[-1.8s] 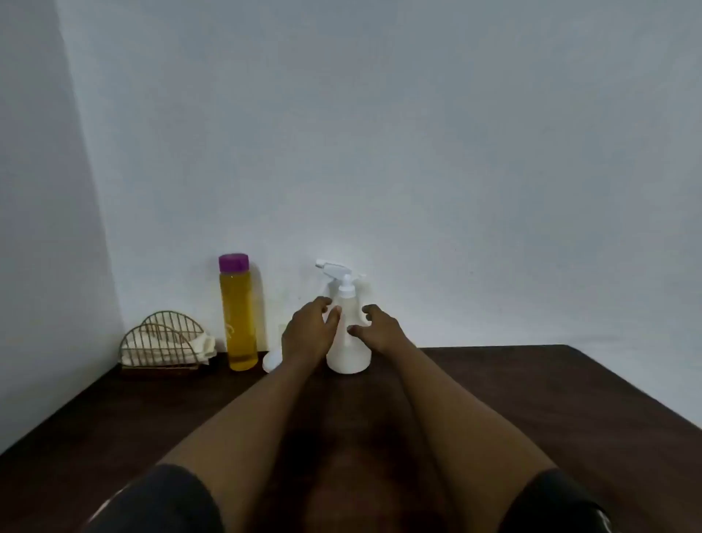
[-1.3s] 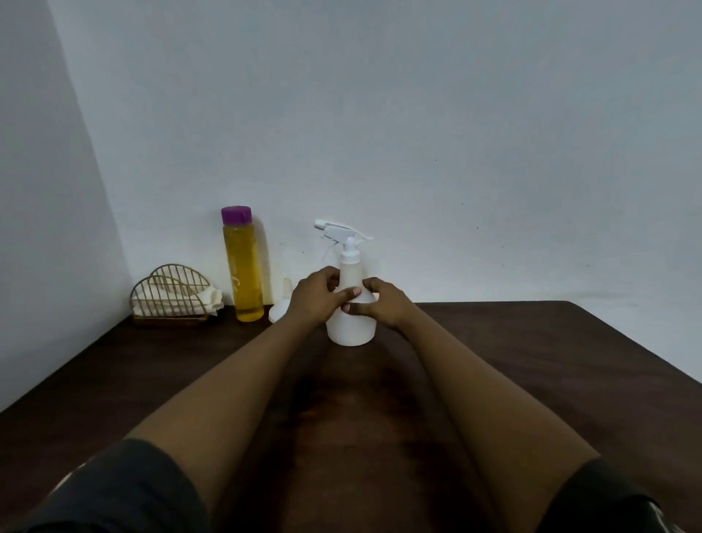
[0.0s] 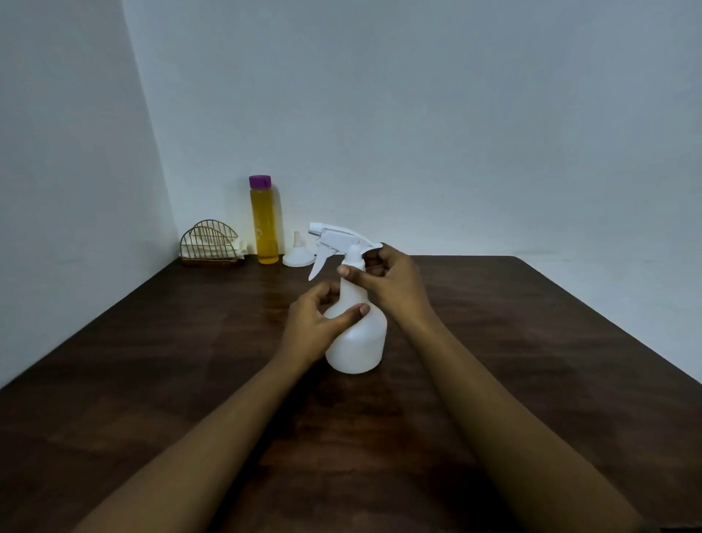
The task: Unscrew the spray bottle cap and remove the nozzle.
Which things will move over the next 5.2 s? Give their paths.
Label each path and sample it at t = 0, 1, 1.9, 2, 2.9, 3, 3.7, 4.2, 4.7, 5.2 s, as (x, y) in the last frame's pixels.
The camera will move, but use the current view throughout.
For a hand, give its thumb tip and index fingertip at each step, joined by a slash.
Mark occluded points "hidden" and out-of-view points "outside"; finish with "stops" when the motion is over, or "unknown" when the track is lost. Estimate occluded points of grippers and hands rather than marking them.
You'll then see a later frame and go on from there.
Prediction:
white trigger nozzle with tube: (347, 241) (344, 245) (345, 244) (345, 244) (346, 242) (345, 240) (345, 238) (341, 240) (355, 191) (371, 162)
left hand: (368, 304)/(356, 290) (355, 307)/(355, 296) (354, 308)/(360, 292) (353, 307)/(359, 293) (354, 308)/(360, 296) (354, 308)/(359, 298) (354, 308)/(360, 301) (354, 307)/(359, 300) (358, 304)/(357, 287) (368, 296)/(354, 268)
right hand: (339, 269)/(353, 259) (353, 267)/(333, 260) (339, 268)/(357, 260) (351, 267)/(350, 261) (337, 268)/(361, 261) (345, 266)/(354, 261) (350, 272)/(342, 258) (345, 266)/(346, 253) (355, 225)/(361, 213) (364, 192)/(379, 188)

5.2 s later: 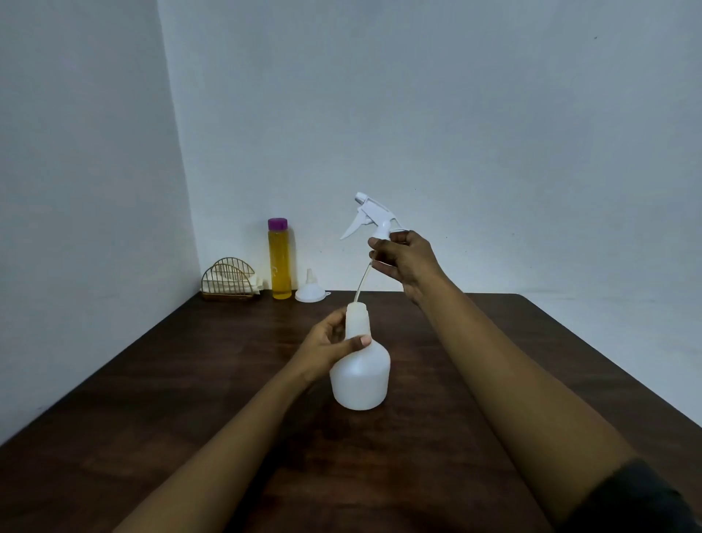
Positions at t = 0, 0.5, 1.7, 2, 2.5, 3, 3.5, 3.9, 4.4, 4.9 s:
white trigger nozzle with tube: (376, 215) (391, 179) (448, 235) (452, 233) (455, 223) (452, 244) (501, 351) (478, 348) (474, 353) (467, 350)
left hand: (373, 335)/(361, 308) (363, 290)/(368, 297) (358, 244)/(363, 254) (365, 278)/(365, 271) (353, 253)/(358, 256) (368, 280)/(380, 280) (475, 426)/(456, 405) (481, 436)/(459, 401) (501, 425)/(471, 392) (425, 394)/(416, 378)
right hand: (370, 241)/(384, 237) (380, 202)/(398, 198) (422, 233)/(429, 235) (425, 233)/(435, 234) (426, 219)/(436, 222) (438, 239)/(442, 243) (496, 361)/(494, 361) (475, 355)/(483, 358) (474, 346)/(488, 360) (467, 324)/(483, 331)

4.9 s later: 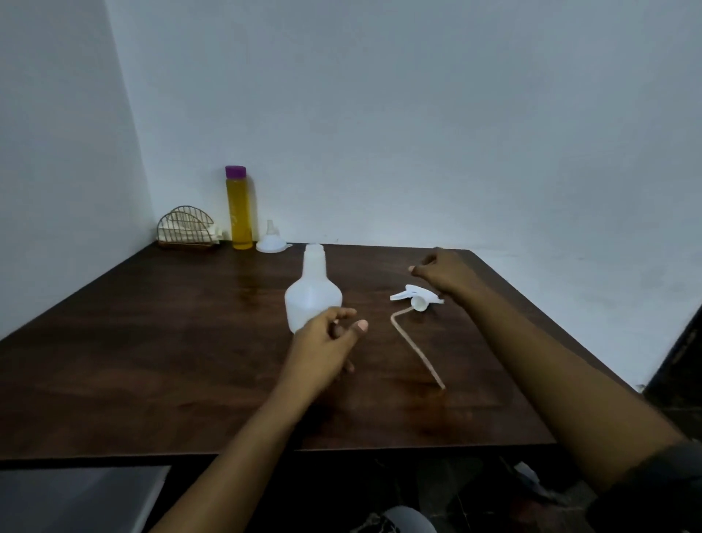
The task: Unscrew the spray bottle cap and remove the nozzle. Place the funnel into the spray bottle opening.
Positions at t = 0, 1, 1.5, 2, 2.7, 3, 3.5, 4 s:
white plastic funnel: (271, 241) (258, 241) (259, 255) (194, 209) (318, 199) (326, 210) (315, 207) (311, 226)
left hand: (361, 319)/(357, 309) (229, 286)/(222, 273) (229, 285)/(221, 273) (173, 203)/(194, 207) (307, 248)/(284, 211) (316, 277)/(307, 249) (317, 279)/(313, 260) (316, 279)/(313, 261)
right hand: (409, 267)/(423, 274) (263, 230)/(267, 214) (256, 237)/(259, 235) (208, 215)/(212, 203) (318, 209)/(332, 198) (322, 221)/(337, 212) (310, 222)/(327, 208) (308, 238)/(322, 222)

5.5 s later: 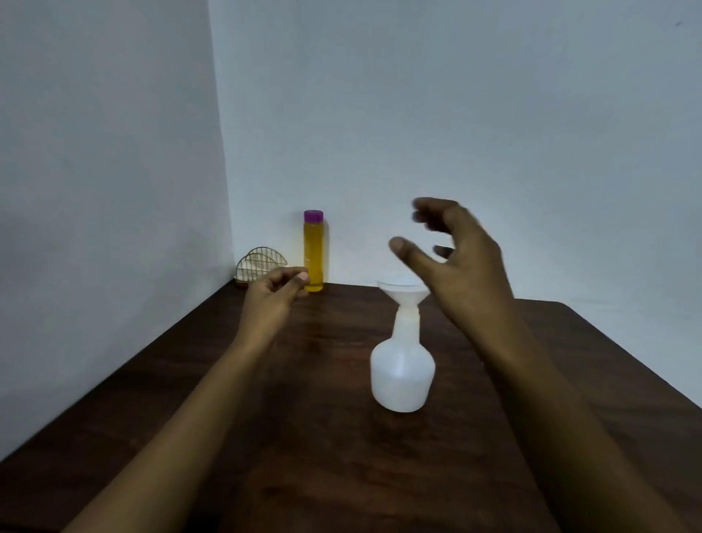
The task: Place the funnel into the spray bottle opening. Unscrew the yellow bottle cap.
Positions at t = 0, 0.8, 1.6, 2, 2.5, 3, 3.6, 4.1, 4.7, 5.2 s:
clear bottle of yellow liquid: (314, 254) (311, 250) (305, 271) (301, 317) (350, 386) (358, 398) stops
purple screw cap: (314, 217) (314, 215) (307, 228) (302, 257) (353, 298) (359, 300) (362, 298) (361, 300) stops
left hand: (305, 273)/(308, 269) (280, 329)/(271, 316) (278, 335)/(270, 324) (289, 305)/(273, 283) (377, 351)/(351, 320) (397, 353)/(357, 319) (389, 356)/(372, 332) (389, 360)/(370, 333) (395, 365)/(371, 337) (397, 368)/(374, 342)
right hand: (392, 237)/(412, 196) (298, 272)/(328, 259) (290, 290)/(312, 279) (281, 343)/(307, 317) (325, 412)/(358, 364) (327, 319)/(352, 279) (346, 310)/(359, 268) (383, 267)/(377, 253) (382, 299)/(346, 267) (373, 297)/(338, 277)

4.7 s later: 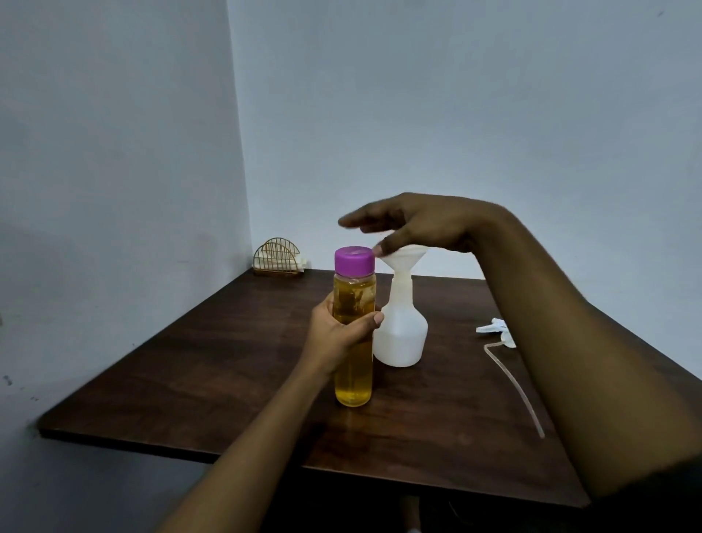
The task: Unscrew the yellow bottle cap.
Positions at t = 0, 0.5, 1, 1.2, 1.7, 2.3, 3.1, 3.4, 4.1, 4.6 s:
right hand: (369, 252)/(340, 228) (363, 252)/(335, 239) (367, 258)/(331, 241) (330, 226)/(356, 233) (330, 232)/(349, 234) (324, 239)/(356, 232) (350, 270)/(330, 238) (314, 250)/(372, 246) (320, 269)/(364, 255) (363, 267)/(335, 241)

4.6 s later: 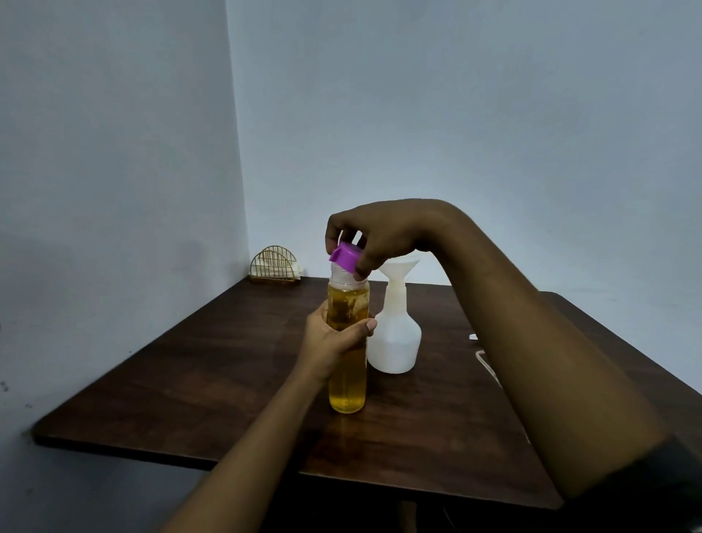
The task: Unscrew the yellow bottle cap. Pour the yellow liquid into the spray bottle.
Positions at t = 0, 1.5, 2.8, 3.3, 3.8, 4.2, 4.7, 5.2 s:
white plastic funnel: (397, 268) (397, 268) (397, 268) (397, 268) (399, 255) stops
clear bottle of yellow liquid: (348, 341) (401, 342) (404, 344) (457, 255) (459, 252) (459, 263) stops
purple screw cap: (349, 257) (508, 372) stops
left hand: (379, 323)/(362, 306) (434, 327)/(413, 310) (351, 273)/(356, 277) (360, 251)/(366, 264) (368, 250)/(371, 252) stops
right hand: (356, 275)/(329, 250) (500, 383)/(507, 356) (380, 333)/(402, 304) (434, 246)/(449, 219) (441, 244)/(453, 222) (441, 257)/(454, 234) (440, 261)/(450, 239) (440, 271)/(450, 243)

